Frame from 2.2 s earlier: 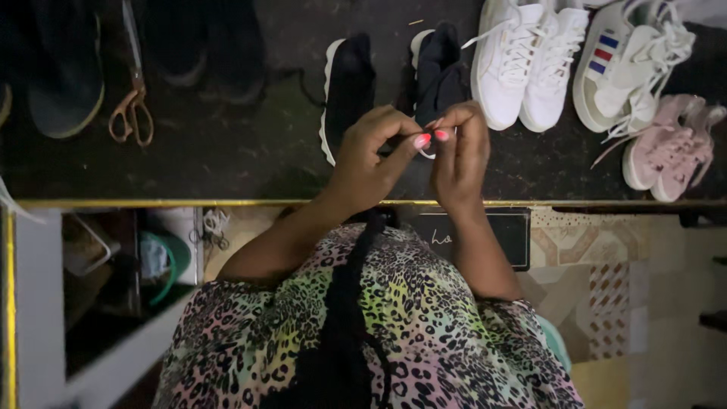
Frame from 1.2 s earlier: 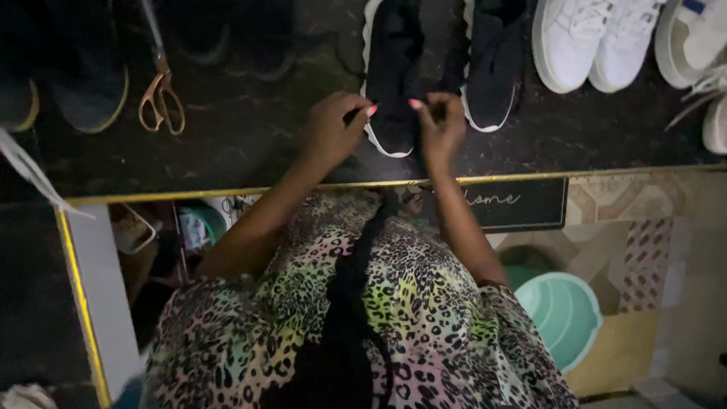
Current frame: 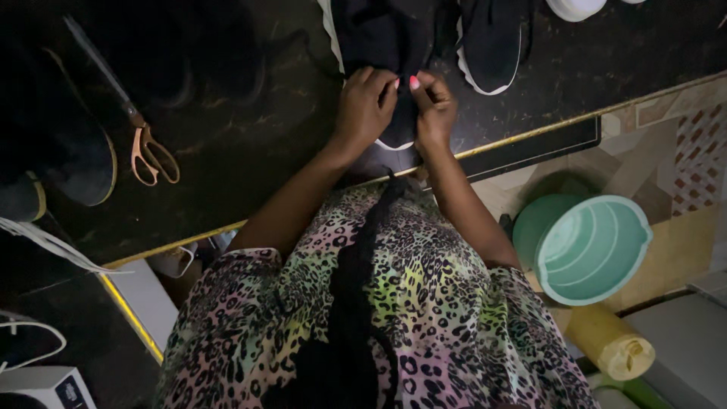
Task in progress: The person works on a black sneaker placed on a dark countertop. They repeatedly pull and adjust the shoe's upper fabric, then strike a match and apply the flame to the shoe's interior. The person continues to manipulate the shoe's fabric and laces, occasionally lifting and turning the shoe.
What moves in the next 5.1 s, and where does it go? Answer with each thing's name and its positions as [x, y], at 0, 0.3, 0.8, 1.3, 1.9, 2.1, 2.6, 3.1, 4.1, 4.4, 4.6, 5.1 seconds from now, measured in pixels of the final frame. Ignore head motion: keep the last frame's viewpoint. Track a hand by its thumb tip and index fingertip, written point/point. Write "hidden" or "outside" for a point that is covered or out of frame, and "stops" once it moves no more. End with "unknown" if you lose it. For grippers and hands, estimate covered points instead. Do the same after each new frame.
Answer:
second black sneaker with white sole: [493, 36] [493, 36] [493, 36] [493, 36] [493, 36] [493, 36] [493, 36] [493, 36] [493, 36] [493, 36] [493, 36] [464, 20]
black shoelace: [407, 77] [406, 78] [409, 77] [407, 77] [408, 76] [410, 80] [402, 80] [404, 79] [403, 71] [395, 79] [396, 67] [440, 45]
left hand: [394, 84]/[393, 77] [395, 84]/[394, 78] [398, 84]/[397, 74] [399, 83]/[398, 76] [400, 78]/[400, 73] [401, 76]/[400, 72] [395, 80]/[393, 78] [402, 80]/[388, 87] [398, 63]/[397, 76] [394, 62]/[393, 74] [393, 59]/[391, 75] [380, 33]/[390, 63]
right hand: [413, 82]/[413, 79] [412, 82]/[413, 80] [414, 82]/[413, 77] [412, 82]/[412, 77] [411, 84]/[415, 74] [399, 92]/[415, 72] [404, 87]/[412, 78] [400, 90]/[409, 81] [412, 71]/[415, 72] [401, 83]/[403, 80] [402, 72]/[406, 72] [483, 28]/[475, 28]

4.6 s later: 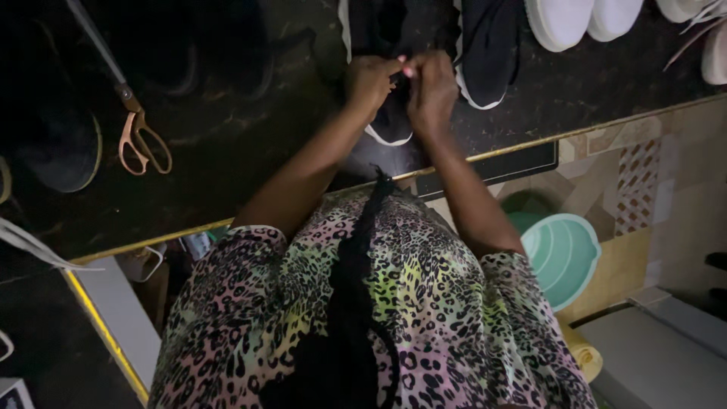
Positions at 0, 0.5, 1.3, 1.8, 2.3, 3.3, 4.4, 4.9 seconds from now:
black sneaker with white sole: [381, 59] [385, 51] [391, 49] [393, 59] [397, 62] [404, 58] stops
second black sneaker with white sole: [487, 43] [485, 21] [507, 31] stops
black shoelace: [406, 66] [449, 50] [518, 59] [542, 91] [502, 114] [412, 64] [406, 62] [402, 64]
left hand: [402, 58]/[399, 74] [393, 31]/[398, 62] [357, 40]/[363, 24] [362, 45]/[363, 26] [386, 60]/[383, 34] [381, 54]/[371, 56] [385, 54]/[378, 59] [398, 70]/[391, 58]
right hand: [413, 70]/[416, 71] [493, 37]/[483, 37] [649, 67]/[636, 61] [687, 113]/[669, 107] [552, 89]/[548, 82] [416, 63]/[420, 40] [413, 61]/[423, 34] [410, 58]/[423, 39]

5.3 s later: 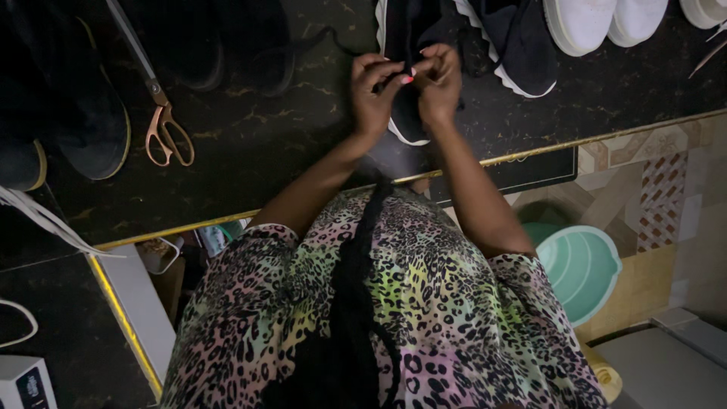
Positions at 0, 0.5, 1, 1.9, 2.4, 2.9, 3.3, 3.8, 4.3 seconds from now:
black sneaker with white sole: [409, 65] [407, 61] [412, 62] [411, 64] [426, 59] [434, 71] [434, 68] [421, 66] [423, 71]
black shoelace: [409, 73] [404, 72] [399, 70] [394, 69] [380, 61] [345, 49] [351, 52] [360, 56] [360, 75]
left hand: [408, 78]/[400, 66] [395, 75]/[392, 67] [392, 75]/[390, 70] [398, 75]/[388, 72] [372, 53]/[363, 50] outside [408, 80]/[403, 72] [392, 89]/[377, 87] [314, 93]/[315, 100]
right hand: [412, 71]/[427, 53] [409, 69]/[420, 51] [405, 68]/[422, 61] [408, 64]/[413, 58] [437, 52]/[434, 65] [473, 56]/[439, 59] [484, 44]/[484, 55] [460, 60]/[467, 56] [458, 66]/[472, 69]

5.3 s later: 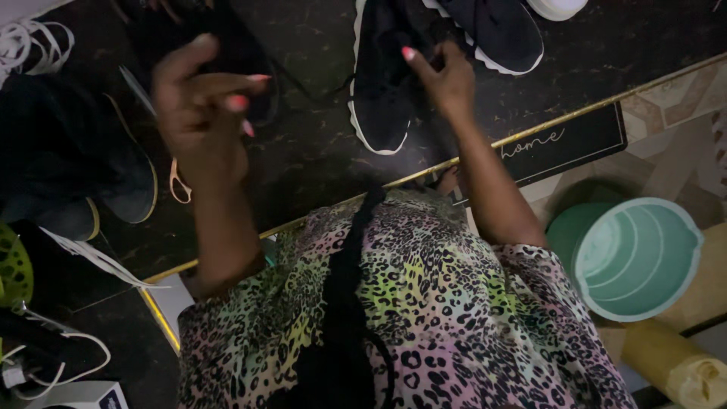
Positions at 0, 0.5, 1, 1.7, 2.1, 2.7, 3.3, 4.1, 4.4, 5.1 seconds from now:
black sneaker with white sole: [383, 73] [385, 66] [385, 68] [381, 72] [381, 74] [380, 74] [377, 73] [376, 69] [368, 72] [378, 76]
black shoelace: [307, 94] [409, 72] [410, 72] [403, 72] [403, 77] [401, 81] [397, 82] [476, 65] [504, 76] [430, 56]
left hand: [245, 99]/[214, 54] [396, 76]/[399, 68] [400, 70]/[399, 68] [391, 74]/[392, 73] [384, 80]/[391, 75] [389, 77]/[391, 75] [391, 78]/[393, 73] [361, 62]/[356, 48] [355, 62]/[350, 44] [382, 36]/[370, 26]
right hand: [410, 55]/[434, 65] [415, 66]/[421, 80] [418, 66]/[420, 75] [408, 75]/[420, 82] [409, 78]/[420, 82] [408, 82]/[413, 80] [409, 80]/[411, 78] [529, 65]/[535, 62] [616, 78]/[612, 67] [451, 56]/[456, 49]

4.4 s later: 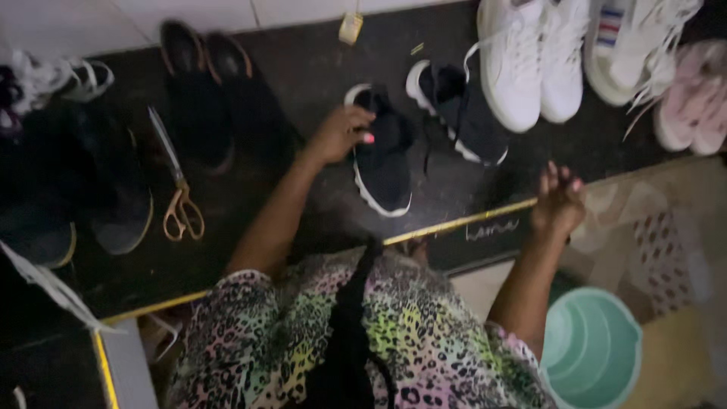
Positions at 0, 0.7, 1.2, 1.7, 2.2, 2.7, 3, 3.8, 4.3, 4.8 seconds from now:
black shoelace: [488, 168] [433, 144] [407, 146] [429, 160] [420, 158] [411, 146] [411, 147] [408, 146] stops
left hand: [371, 140]/[368, 126] [396, 124]/[386, 115] [405, 124]/[393, 117] [402, 122]/[386, 123] [405, 138]/[398, 122] [393, 151]/[397, 134] [396, 150]/[397, 134] [401, 144]/[399, 120] [399, 135]/[394, 112] [398, 135]/[388, 117]
right hand: [578, 183]/[574, 174] [449, 147]/[454, 143] [405, 151]/[413, 144] [434, 168]/[435, 162] [420, 162]/[421, 159] [419, 148]/[418, 145] [418, 148]/[418, 145] [417, 147]/[419, 143] [406, 155]/[409, 147] [403, 158]/[410, 148]

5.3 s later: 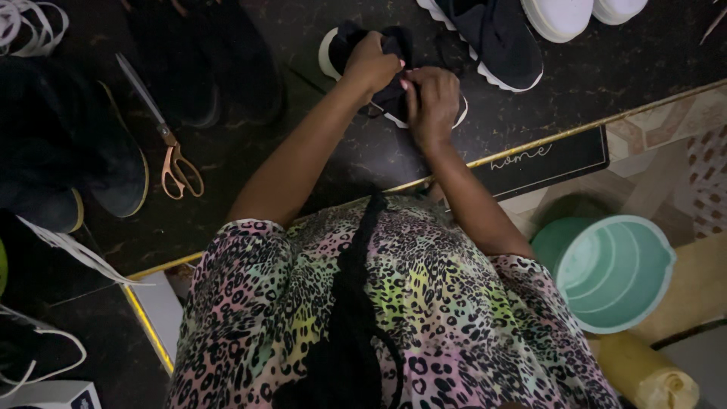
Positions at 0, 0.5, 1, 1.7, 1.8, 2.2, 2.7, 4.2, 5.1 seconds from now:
black shoelace: [403, 74] [389, 96] [412, 67] [409, 74] [408, 76] [405, 80] [405, 78] [461, 128] [399, 108]
left hand: [400, 64]/[383, 38] [403, 58]/[388, 38] [403, 59]/[386, 38] [402, 64]/[385, 40] [401, 64]/[384, 40] [402, 66]/[386, 49] [400, 65]/[384, 51] [399, 92]/[391, 55] [387, 110]/[387, 108]
right hand: [406, 82]/[413, 75] [393, 90]/[397, 88] [421, 79]/[419, 64] [416, 78]/[416, 75] [413, 83]/[414, 78] [403, 92]/[411, 77] [409, 88]/[411, 80] [492, 114]/[492, 111] [421, 102]/[410, 99]

